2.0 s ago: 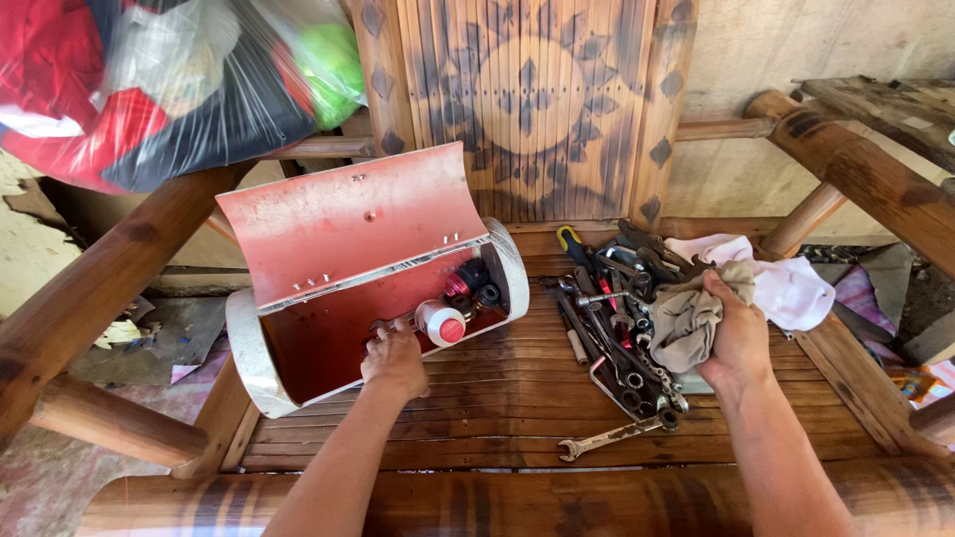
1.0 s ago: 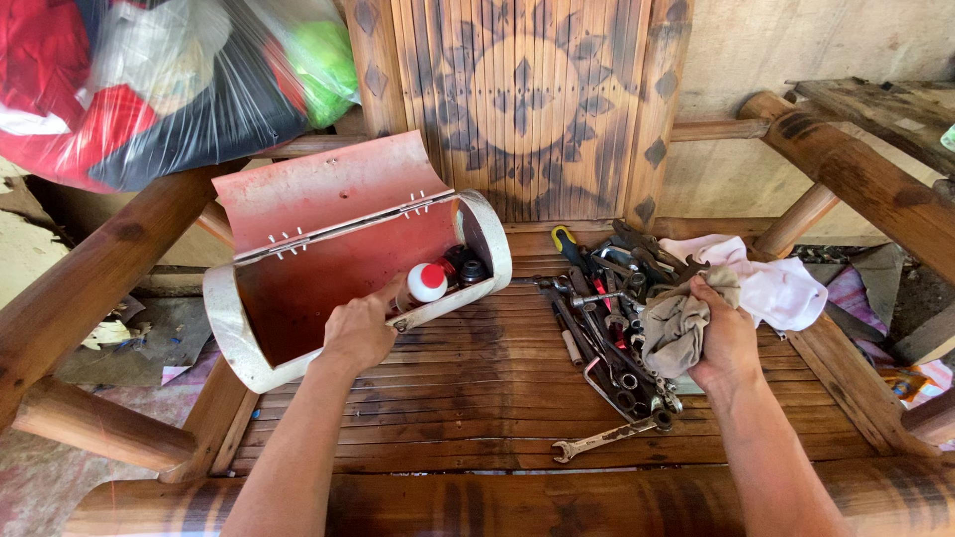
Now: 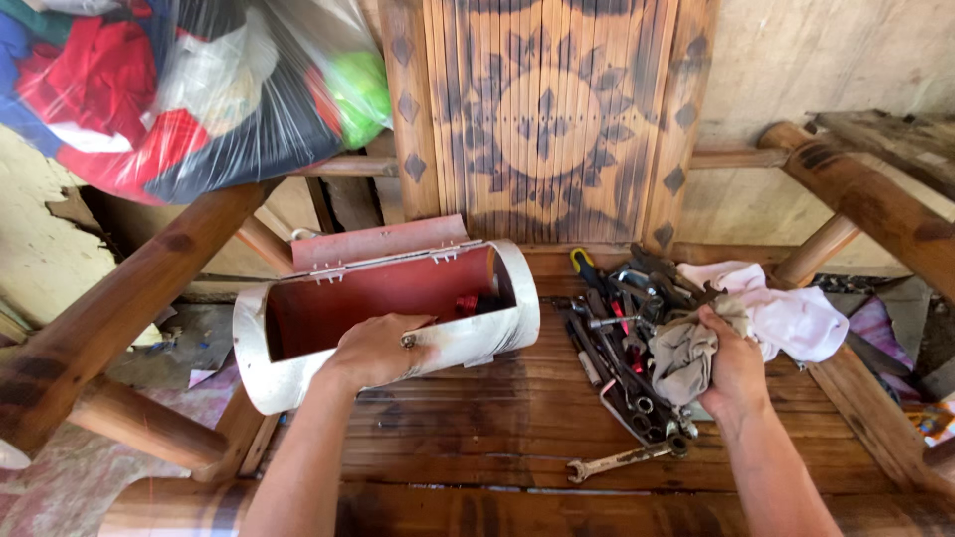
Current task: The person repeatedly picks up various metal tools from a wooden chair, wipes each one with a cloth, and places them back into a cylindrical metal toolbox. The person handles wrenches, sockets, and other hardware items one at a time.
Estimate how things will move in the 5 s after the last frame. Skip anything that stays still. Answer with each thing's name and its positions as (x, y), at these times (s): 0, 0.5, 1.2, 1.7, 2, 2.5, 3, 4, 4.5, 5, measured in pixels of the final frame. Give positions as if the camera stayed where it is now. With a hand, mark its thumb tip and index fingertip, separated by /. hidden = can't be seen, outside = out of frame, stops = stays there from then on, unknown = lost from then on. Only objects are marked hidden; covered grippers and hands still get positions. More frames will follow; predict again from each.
white bottle with red cap: (438, 299) (423, 290) (472, 289) (466, 293) (463, 295) stops
grey-beige wiping cloth: (686, 357) (679, 355) (672, 352) (665, 356) (665, 357) (662, 356) (690, 346) (663, 359) (599, 341) (595, 367)
left hand: (432, 354)/(425, 319) (435, 308)/(403, 280) (484, 298)/(461, 271) (480, 292)/(476, 281) (476, 295)/(473, 273) (494, 256)/(462, 248) (523, 280)/(531, 274) (549, 388)/(548, 376) (572, 418)/(584, 400) (565, 410)/(587, 376)
right hand: (704, 311)/(701, 306) (692, 310)/(691, 310) (685, 311)/(685, 310) (675, 312)/(674, 314) (672, 313)/(669, 317) (670, 311)/(669, 318) (707, 311)/(707, 309) (677, 319)/(672, 317) (600, 325)/(607, 317) (599, 349)/(587, 349)

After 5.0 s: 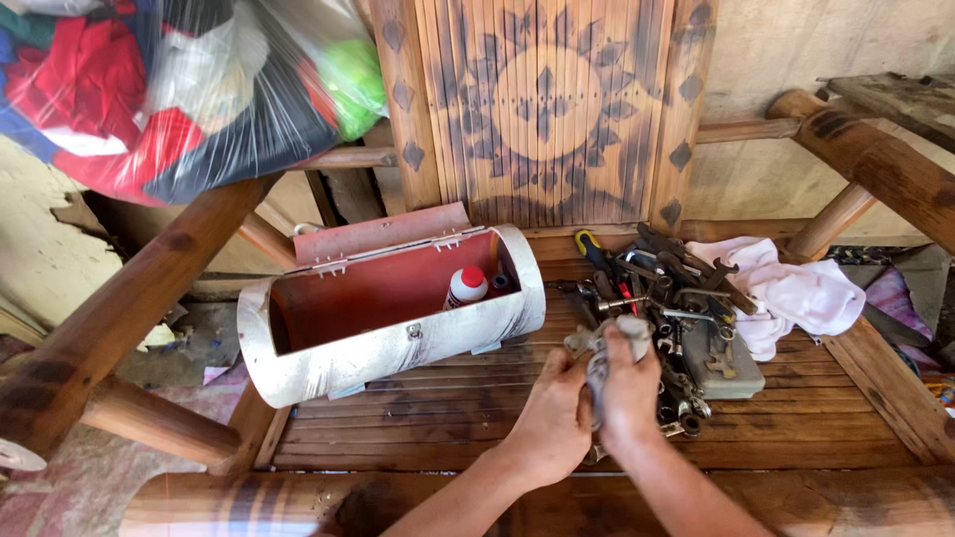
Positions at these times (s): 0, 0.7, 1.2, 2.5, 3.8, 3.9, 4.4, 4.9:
grey-beige wiping cloth: (609, 351) (558, 382) (616, 338) (581, 394) (618, 336) (628, 338) (603, 333) (581, 331)
socket tool with whitish band: hidden (559, 322) hidden (532, 318) (599, 358) (601, 347) (591, 360) (588, 354)
left hand: (579, 395)/(600, 360) (543, 332)/(553, 324) (591, 369)/(589, 349) (526, 335)/(533, 311) (600, 401)/(597, 350) (595, 397)/(597, 347) (592, 394)/(590, 344) (552, 365)/(560, 329)
right hand: (612, 332)/(599, 333) (548, 350)/(544, 343) (613, 329)/(621, 323) (580, 362)/(598, 369) (617, 306)/(627, 297) (644, 296)/(640, 287) (599, 330)/(598, 298) (576, 343)/(572, 303)

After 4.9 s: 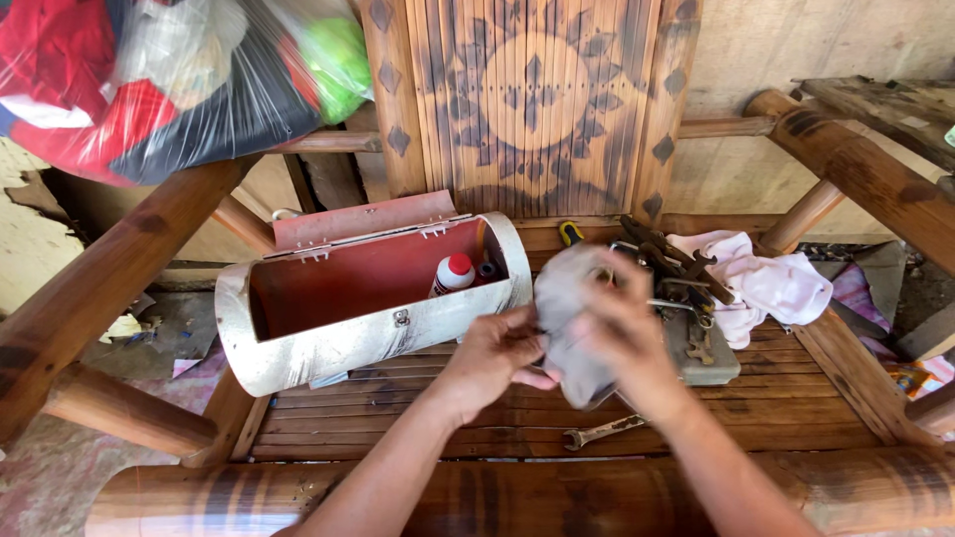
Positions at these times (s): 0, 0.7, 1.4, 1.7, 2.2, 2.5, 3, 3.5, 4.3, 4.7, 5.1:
grey-beige wiping cloth: (575, 319) (618, 335) (562, 374) (575, 364) (575, 346) (592, 328) (608, 335) (608, 333) (615, 344) (632, 325) (589, 328)
socket tool with whitish band: (580, 343) (577, 335) (505, 302) (507, 299) hidden hidden hidden hidden (571, 341) (583, 340) (589, 347)
left hand: (545, 353)/(553, 318) (561, 359)/(573, 333) (539, 328)/(548, 329) (520, 325)/(535, 328) (555, 372)/(566, 351) (578, 380)/(579, 382) (593, 383)/(596, 397) (600, 397)/(596, 409) (542, 329)/(564, 355) (572, 361)/(585, 381) (578, 363)/(591, 344)
right hand: (570, 331)/(567, 292) (617, 302)/(607, 290) (557, 328)/(553, 334) (572, 322)/(565, 317) (556, 341)/(573, 288) (579, 318)/(594, 280) (602, 309)/(604, 284) (607, 300)/(605, 290) (625, 297)/(617, 288) (677, 277)/(642, 275) (579, 325)/(593, 279)

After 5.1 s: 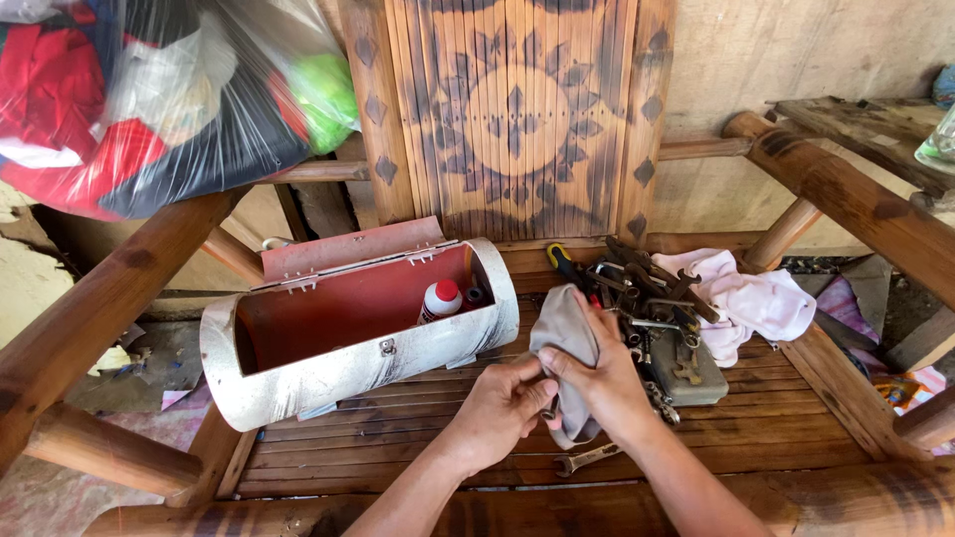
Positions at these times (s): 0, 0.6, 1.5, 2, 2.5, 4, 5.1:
grey-beige wiping cloth: (566, 351) (609, 342) (600, 359) (544, 400) (594, 351) (683, 325) (632, 371)
socket tool with whitish band: (566, 370) (573, 378) (529, 356) (506, 336) hidden (358, 304) hidden
left hand: (555, 386)/(569, 366) (568, 413)/(568, 368) (539, 383)/(538, 377) (526, 350)/(517, 336) (558, 383)/(559, 413) (350, 306)/(338, 306) (342, 308)/(348, 304)
right hand: (556, 348)/(569, 301) (628, 307)/(610, 303) (625, 314)/(611, 310) (549, 345)/(537, 338) (605, 325)/(600, 315) (698, 285)/(694, 284) (620, 347)/(649, 303)

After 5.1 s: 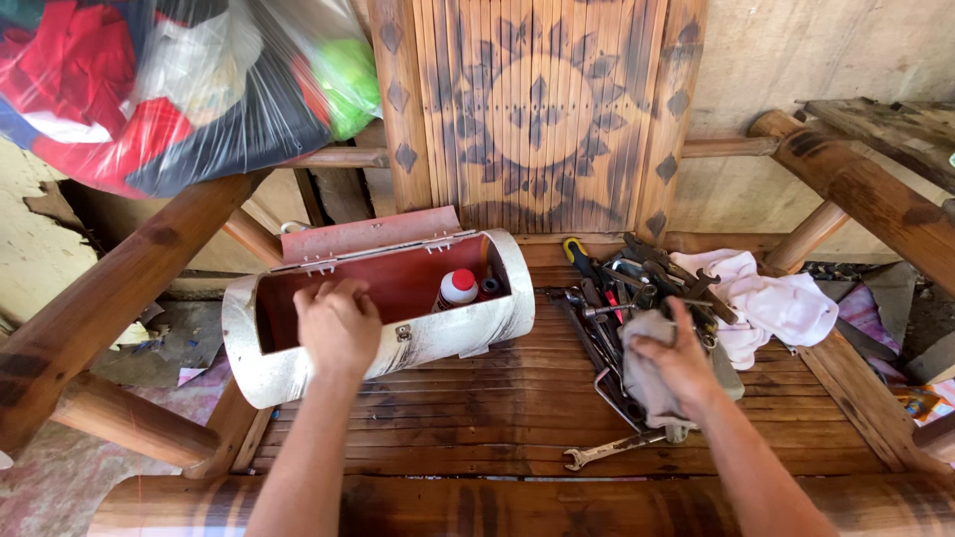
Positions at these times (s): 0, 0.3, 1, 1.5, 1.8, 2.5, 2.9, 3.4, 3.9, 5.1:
grey-beige wiping cloth: (651, 367) (640, 363) (671, 352) (605, 355) (545, 395) (575, 376) (542, 376) (586, 344) (618, 365) (571, 402)
L-shaped metal hex key: (612, 403) (612, 403) (612, 403) (621, 283) (521, 325) (501, 312) (534, 338) (578, 372) (564, 368) (530, 346)
left hand: (364, 291)/(369, 288) (423, 302)/(435, 283) (426, 307)/(437, 292) (453, 319)/(472, 308) (528, 345)/(535, 357) (499, 323)/(510, 330) (541, 383)/(555, 382) (568, 380)/(575, 387) (544, 380)/(556, 374) (504, 343)/(511, 338)
right hand: (640, 342)/(671, 299) (629, 338)/(637, 315) (699, 305)/(694, 300) (604, 328)/(605, 318) (544, 373)/(538, 354) (578, 345)/(573, 334) (540, 366)/(541, 343) (605, 323)/(592, 321) (636, 308)/(600, 311) (556, 355)/(543, 352)

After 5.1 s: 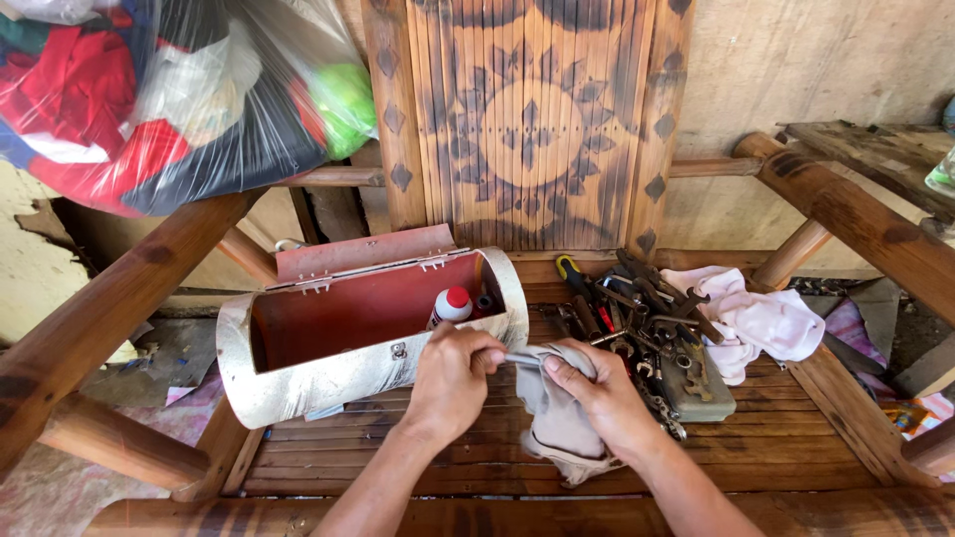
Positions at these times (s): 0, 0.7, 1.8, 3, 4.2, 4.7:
grey-beige wiping cloth: (561, 413) (573, 401) (557, 390) (621, 369) (572, 398) (556, 366)
L-shaped metal hex key: (521, 358) (527, 337) hidden (538, 354) (513, 335) (555, 442)
left hand: (495, 356)/(502, 351) (536, 357)/(537, 379) (558, 379)/(554, 415) (498, 354)/(509, 353) (476, 338)/(478, 328) (573, 424)/(573, 439)
right hand: (546, 367)/(534, 364) (559, 368)/(569, 361) (572, 365)/(558, 354) (659, 307)/(632, 319) (552, 357)/(541, 358) (555, 371)/(550, 340)

